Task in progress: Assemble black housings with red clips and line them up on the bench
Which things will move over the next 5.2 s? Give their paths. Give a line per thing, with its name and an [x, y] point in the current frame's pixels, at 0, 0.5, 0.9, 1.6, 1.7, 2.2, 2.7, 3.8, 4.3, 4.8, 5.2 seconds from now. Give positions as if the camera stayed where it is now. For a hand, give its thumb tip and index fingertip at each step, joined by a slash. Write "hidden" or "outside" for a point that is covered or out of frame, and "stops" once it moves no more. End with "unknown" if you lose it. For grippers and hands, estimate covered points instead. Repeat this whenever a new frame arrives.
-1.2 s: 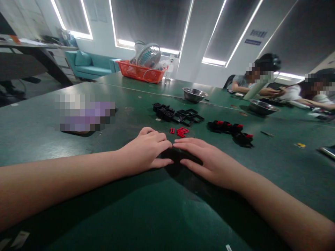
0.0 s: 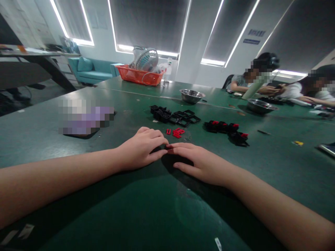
black plastic housing: hidden hidden hidden hidden hidden [159, 116] [159, 116] [155, 118] [153, 118] stops
left hand: [165, 151]/[167, 147] [166, 145]/[167, 133] [163, 131]/[161, 118] [164, 126]/[164, 111] [164, 126]/[163, 112] [164, 126]/[162, 113] [163, 125]/[161, 114] [159, 125]/[157, 120] [157, 125]/[156, 122] [157, 127]/[156, 122] [156, 131]/[156, 125]

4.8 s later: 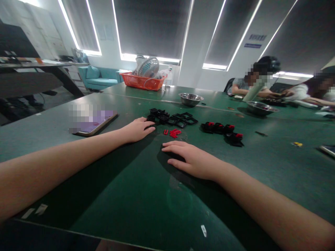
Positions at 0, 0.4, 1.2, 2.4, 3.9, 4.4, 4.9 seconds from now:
black plastic housing: [151, 119] [151, 122] [153, 128] [158, 135] [167, 145] stops
left hand: [154, 128]/[155, 124] [154, 131]/[154, 126] [154, 140]/[156, 134] [155, 150]/[160, 144] [155, 161]/[167, 155] [156, 159]/[166, 154] [156, 158]/[166, 153]
right hand: [168, 161]/[161, 152] [168, 161]/[161, 152] [168, 160]/[160, 151] [170, 153]/[163, 145] [173, 150]/[165, 137] [174, 149]/[167, 136] [174, 148]/[168, 136]

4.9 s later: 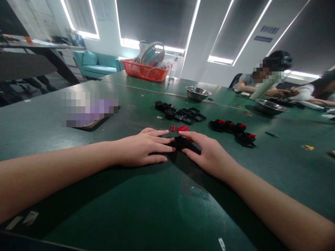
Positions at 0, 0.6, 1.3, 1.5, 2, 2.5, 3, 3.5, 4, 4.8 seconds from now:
black rectangular plastic frame: hidden hidden hidden hidden hidden hidden hidden hidden [189, 111] [195, 116]
right hand: [186, 148]/[178, 134] [185, 148]/[178, 134] [184, 150]/[179, 133] [184, 151]/[179, 132] [187, 148]/[180, 135] [195, 137]/[188, 132] [198, 131]/[195, 128] [185, 114]/[187, 110] [184, 111]/[187, 109] [190, 118]/[192, 114]

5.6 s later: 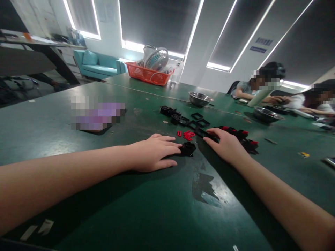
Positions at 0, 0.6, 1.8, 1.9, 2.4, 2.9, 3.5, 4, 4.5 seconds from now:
black plastic housing: [187, 149] [188, 148] [187, 148] [186, 148] [186, 153] stops
black rectangular plastic frame: [211, 136] [211, 138] [211, 138] [211, 137] [211, 138] [212, 138] [208, 133] [191, 142] [187, 149]
left hand: [175, 164]/[182, 154] [176, 163]/[182, 154] [178, 169]/[186, 159] [178, 169]/[186, 159] [177, 169]/[182, 165] [177, 165]/[179, 168] [176, 165]/[181, 168] [179, 146]/[181, 135] [179, 158]/[183, 143]
right hand: [205, 137]/[205, 132] [205, 139]/[204, 133] [205, 140]/[203, 134] [206, 140]/[204, 133] [205, 140]/[204, 134] [208, 141]/[205, 134] [206, 138]/[206, 130] [197, 151]/[192, 135] [194, 158]/[187, 142]

